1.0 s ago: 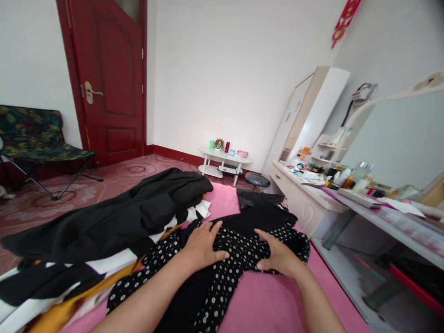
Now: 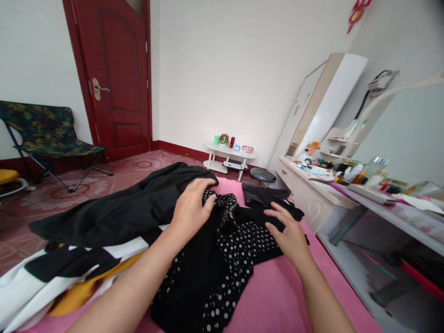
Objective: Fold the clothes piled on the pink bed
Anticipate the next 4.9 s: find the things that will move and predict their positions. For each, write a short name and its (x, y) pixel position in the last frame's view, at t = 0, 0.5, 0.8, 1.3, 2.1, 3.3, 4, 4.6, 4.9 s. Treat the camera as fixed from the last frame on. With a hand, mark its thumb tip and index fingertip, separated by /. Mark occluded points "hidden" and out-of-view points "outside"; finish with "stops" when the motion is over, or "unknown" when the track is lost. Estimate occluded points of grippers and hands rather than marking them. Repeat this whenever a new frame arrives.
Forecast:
black polka-dot garment: (219, 245) (223, 250) (225, 251) (240, 265) (223, 262) (226, 318) (222, 268) (216, 260) (189, 193)
left hand: (212, 197)/(214, 184) (221, 241)/(227, 230) (222, 239)/(230, 223) (234, 284)/(238, 260) (181, 325)/(197, 264) (139, 290)/(137, 286) (172, 331)/(193, 259) (176, 311)/(206, 262) (144, 240)/(173, 196)
right hand: (267, 223)/(266, 208) (253, 247)/(250, 215) (256, 250)/(243, 234) (363, 263)/(375, 261) (261, 249)/(260, 244) (315, 265)/(321, 272) (272, 250)/(257, 244) (252, 228)/(242, 221) (244, 161)/(237, 150)

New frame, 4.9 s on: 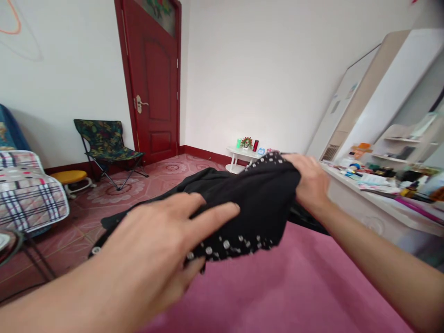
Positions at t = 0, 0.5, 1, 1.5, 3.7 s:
black polka-dot garment: (232, 203) (192, 205) (189, 209) (183, 203) hidden
left hand: (199, 253)/(223, 209) (188, 221)/(191, 195) (190, 227)/(195, 203) (212, 178)/(211, 172) unknown
right hand: (289, 169)/(279, 157) (211, 195)/(206, 183) (235, 226)/(236, 209) (257, 242)/(254, 231) (263, 243)/(256, 238)

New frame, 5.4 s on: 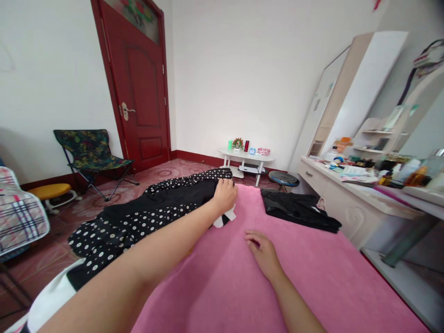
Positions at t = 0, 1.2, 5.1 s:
black polka-dot garment: (156, 208) (151, 217) (151, 217)
left hand: (237, 197)/(236, 189) (247, 236)/(245, 224) unknown
right hand: (251, 240)/(244, 239) (293, 215)/(299, 214) unknown

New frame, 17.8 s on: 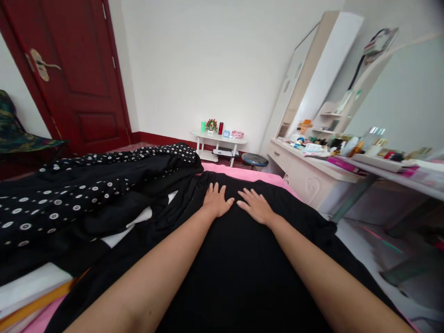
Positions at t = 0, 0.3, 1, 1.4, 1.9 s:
plain black long-sleeved top: (239, 254) (248, 248) (234, 264) (232, 297) (219, 300)
left hand: (234, 199)/(224, 186) (235, 199)/(225, 186) (234, 219)/(227, 204) (198, 316)/(207, 264) (128, 277)/(123, 242)
right hand: (241, 204)/(241, 193) (263, 193)/(268, 189) (245, 212)/(251, 204) (244, 228)/(252, 217) (245, 227)/(252, 216)

